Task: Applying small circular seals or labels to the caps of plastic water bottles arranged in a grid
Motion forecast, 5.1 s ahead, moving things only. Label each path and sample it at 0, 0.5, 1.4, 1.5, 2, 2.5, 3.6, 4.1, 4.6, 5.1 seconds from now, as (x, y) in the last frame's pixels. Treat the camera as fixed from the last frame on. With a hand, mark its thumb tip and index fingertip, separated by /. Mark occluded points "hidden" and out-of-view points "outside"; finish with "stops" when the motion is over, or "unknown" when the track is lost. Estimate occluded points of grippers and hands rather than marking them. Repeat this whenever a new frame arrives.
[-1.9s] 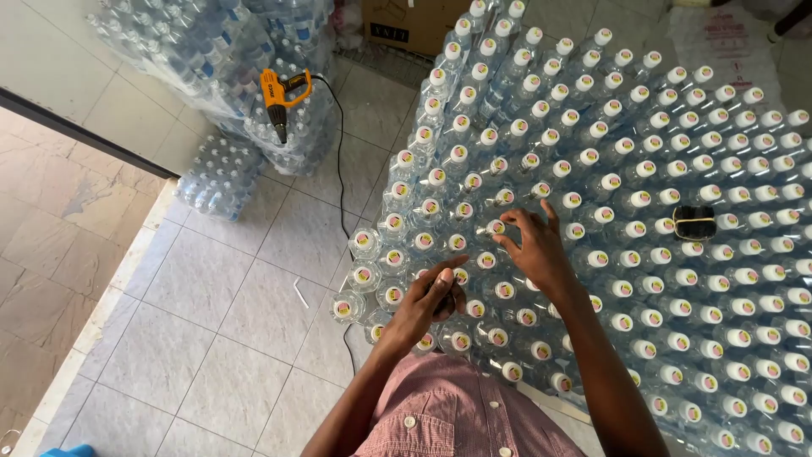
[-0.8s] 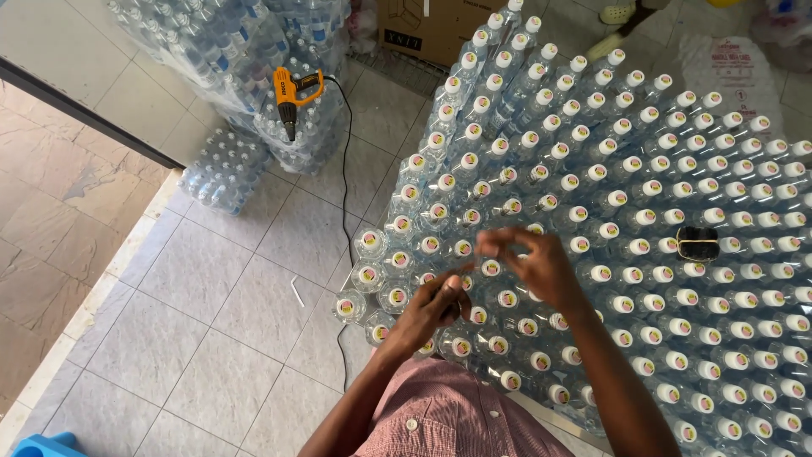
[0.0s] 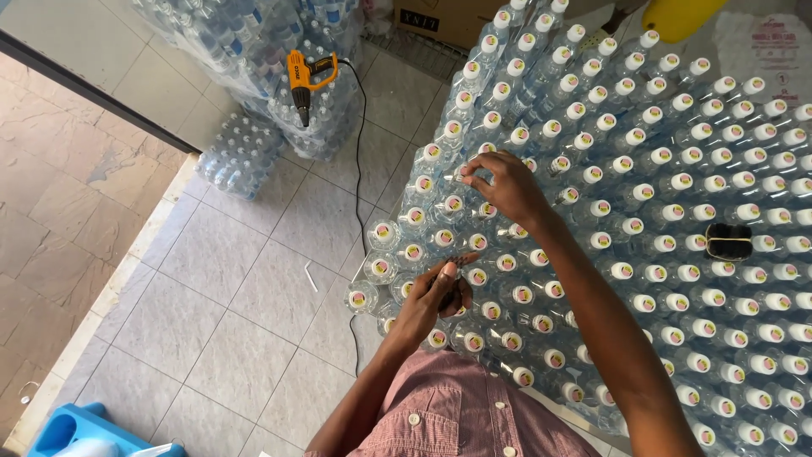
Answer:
stack of clear plastic cap seals: (452, 284) (455, 284) (466, 302) (463, 301) (458, 294) (421, 285) (428, 275) (434, 278) (371, 284) (374, 287)
clear plastic cap seal: hidden hidden (468, 291) (464, 290) (471, 274) (424, 179) (424, 180) (410, 182) hidden hidden
clear plastic cap seal: hidden hidden hidden hidden hidden hidden hidden (437, 256) (403, 203) (402, 202)
left hand: (449, 264)/(475, 257) (450, 266)/(477, 265) (471, 301)/(471, 250) (464, 302)/(465, 251) (460, 294)/(463, 253) (418, 266)/(436, 284) (426, 258)/(449, 272) (433, 265)/(454, 257) (362, 263)/(377, 233) (366, 265)/(383, 237)
right hand: (466, 180)/(465, 173) (465, 186)/(468, 174) (465, 307)/(468, 280) (466, 305)/(464, 277) (476, 277)/(472, 251) (434, 180)/(424, 163) (435, 190)/(415, 158) (437, 267)/(432, 249) (402, 203)/(395, 194) (406, 201)/(394, 194)

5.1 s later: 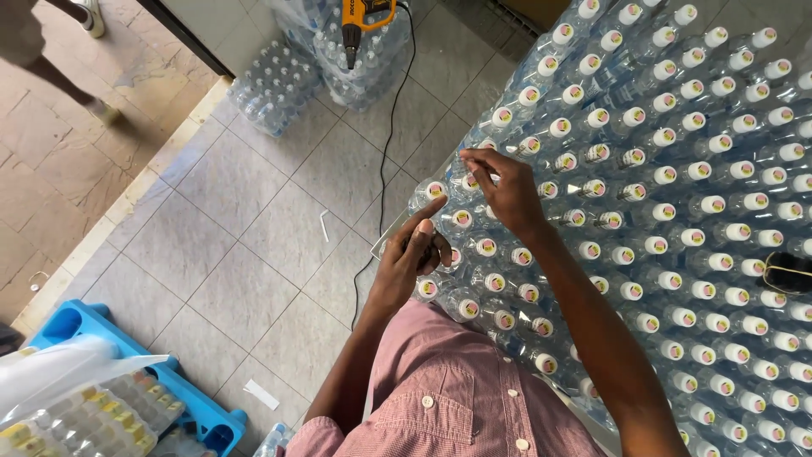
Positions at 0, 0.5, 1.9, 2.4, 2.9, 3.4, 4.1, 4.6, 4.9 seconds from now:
stack of clear plastic cap seals: (428, 248) (424, 245) (447, 267) (432, 272) (380, 269) (367, 278) (372, 285) (467, 331) (499, 359)
clear plastic cap seal: (464, 165) (472, 178) (467, 184) hidden hidden hidden hidden hidden hidden
clear plastic cap seal: hidden hidden (439, 253) (422, 265) (422, 175) (429, 195) (423, 203) stops
clear plastic cap seal: hidden hidden hidden hidden hidden hidden hidden (468, 311) (506, 333)
left hand: (425, 223)/(446, 197) (421, 221)/(443, 197) (446, 254)/(449, 207) (434, 264)/(450, 229) (373, 249)/(399, 227) (358, 256)/(385, 235) (365, 265)/(389, 241) (471, 322)/(488, 266) (511, 361)/(535, 303)
right hand: (471, 164)/(461, 154) (480, 191)/(469, 178) (446, 275)/(436, 240) (434, 274)/(427, 252) (433, 173)/(428, 160) (436, 196)/(430, 185) (440, 212)/(433, 175) (467, 324)/(460, 310) (509, 342)/(506, 326)

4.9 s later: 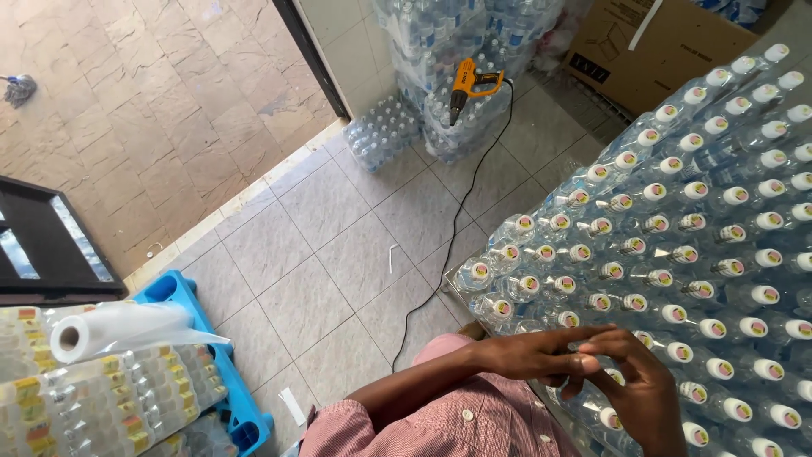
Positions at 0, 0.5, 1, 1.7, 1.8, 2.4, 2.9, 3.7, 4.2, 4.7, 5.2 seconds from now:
stack of clear plastic cap seals: (576, 368) (601, 391) (609, 368) (621, 357) (623, 357) (636, 386) (616, 339) (616, 318) (654, 392) (666, 415) (655, 413)
clear plastic cap seal: (582, 354) (616, 385) (725, 352) (689, 351) (687, 350) (681, 309) (681, 309) (681, 309) hidden hidden hidden
clear plastic cap seal: hidden hidden hidden hidden hidden (658, 379) (711, 296) (699, 296) hidden hidden hidden
clear plastic cap seal: hidden hidden hidden hidden hidden hidden hidden hidden (655, 385) outside outside
left hand: (592, 363)/(618, 330) (622, 392)/(640, 378) (629, 356)/(650, 366) (643, 342)/(664, 355) (645, 342)/(667, 354) (667, 383)/(684, 381) (637, 321)/(659, 330) (636, 299)/(655, 309) (684, 397)/(698, 385) (697, 411)/(699, 426) (686, 404)/(689, 424)
right hand: (583, 366)/(583, 350) (608, 393)/(630, 379) (740, 362)/(742, 348) (683, 363)/(693, 357) (679, 361)/(691, 354) (645, 387)/(666, 371) (712, 305)/(716, 291) (672, 320)/(695, 294) (652, 392)/(669, 375) outside outside

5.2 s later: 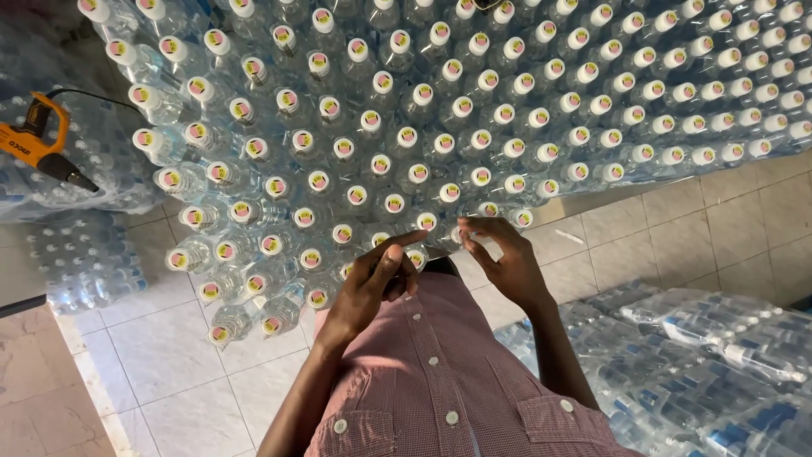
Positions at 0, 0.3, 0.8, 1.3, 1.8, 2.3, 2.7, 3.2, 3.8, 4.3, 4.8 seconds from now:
stack of clear plastic cap seals: (397, 270) (389, 277) (427, 312) (499, 341) (487, 361) (394, 357) (371, 331) (345, 333) (349, 335) (358, 332) (369, 321)
clear plastic cap seal: hidden hidden hidden (487, 314) (483, 310) (416, 249) (416, 258) stops
left hand: (394, 247)/(423, 233) (386, 251)/(417, 236) (428, 294)/(450, 285) (512, 340)/(507, 290) (495, 347)/(507, 357) (397, 334)/(420, 351) (373, 308)/(387, 339) (350, 308)/(365, 346) (350, 311)/(367, 342) (358, 309)/(382, 336) (367, 301)/(396, 302)
right hand: (465, 242)/(461, 228) (463, 248)/(472, 229) (477, 253)/(478, 222) (497, 343)/(492, 324) (498, 335)/(493, 319) (428, 258)/(413, 252) (415, 281)/(416, 266) (419, 270)/(405, 258) (414, 280)/(411, 270) (413, 279)/(410, 268) (415, 282)/(396, 252)

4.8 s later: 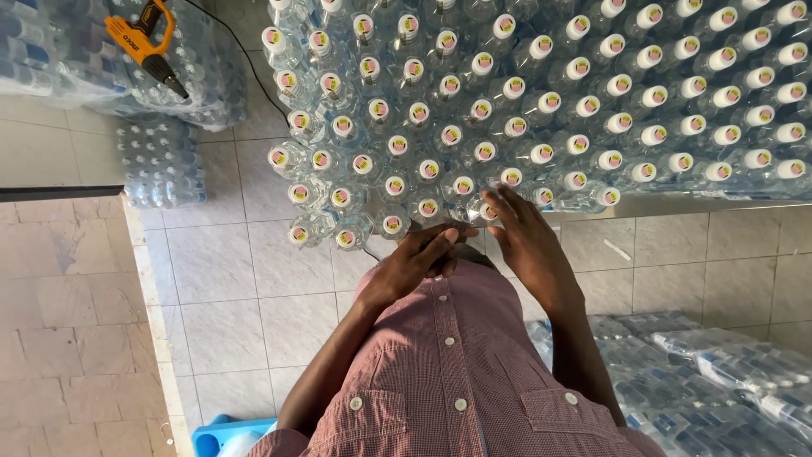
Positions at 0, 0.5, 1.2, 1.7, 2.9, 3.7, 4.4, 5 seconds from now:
stack of clear plastic cap seals: (447, 250) (471, 275) (494, 248) (493, 248) (635, 219) (542, 235) (563, 218) (570, 220)
clear plastic cap seal: hidden (482, 244) (523, 165) (526, 173) (534, 175) stops
clear plastic cap seal: hidden hidden hidden hidden (634, 195) (568, 148) (552, 149) (548, 152)
left hand: (453, 229)/(474, 240) (491, 262)/(487, 287) (487, 233)/(499, 212) (488, 232)/(502, 209) (650, 190)/(657, 222) (537, 219)/(546, 196) (560, 197)/(572, 181) (566, 200)/(579, 183)
right hand: (493, 228)/(484, 193) (485, 272)/(483, 229) (522, 162)/(511, 155) (533, 184)/(533, 176) (631, 204)/(627, 186) (572, 140)/(560, 139) (556, 165)/(542, 139) (554, 166)/(540, 149)

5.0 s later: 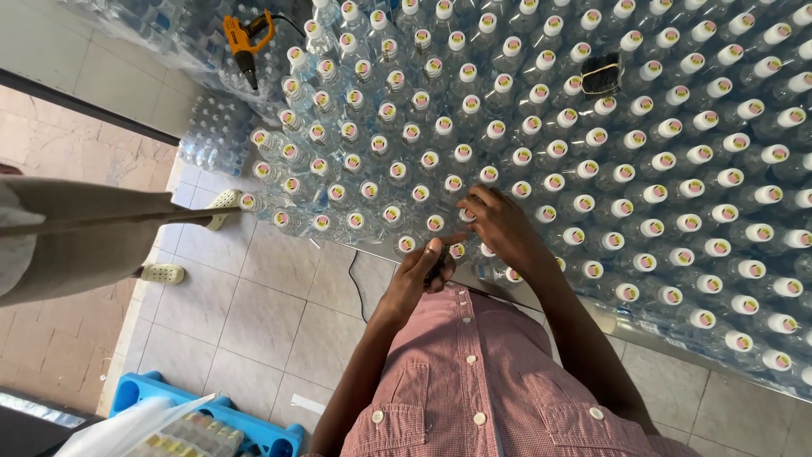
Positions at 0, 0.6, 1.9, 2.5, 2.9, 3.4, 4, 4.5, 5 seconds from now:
stack of clear plastic cap seals: (436, 263) (425, 264) (448, 264) (441, 262) (445, 257) (471, 270) (491, 282) (435, 245) (410, 246)
clear plastic cap seal: hidden hidden hidden hidden hidden (489, 255) (508, 263) (503, 240) (484, 244)
left hand: (432, 241)/(459, 238) (419, 243)/(444, 234) (449, 244)/(462, 267) (435, 247)/(465, 248) (437, 244)/(464, 260) (469, 255)/(492, 273) (501, 266)/(501, 295) (441, 220)/(452, 256) (407, 218)/(429, 255)
right hand: (469, 227)/(460, 208) (477, 223)/(470, 196) (508, 210)/(497, 197) (499, 232)/(496, 214) (503, 232)/(497, 187) (497, 266)/(493, 232) (519, 275)/(516, 252) (513, 243)/(506, 231) (491, 252)/(479, 241)

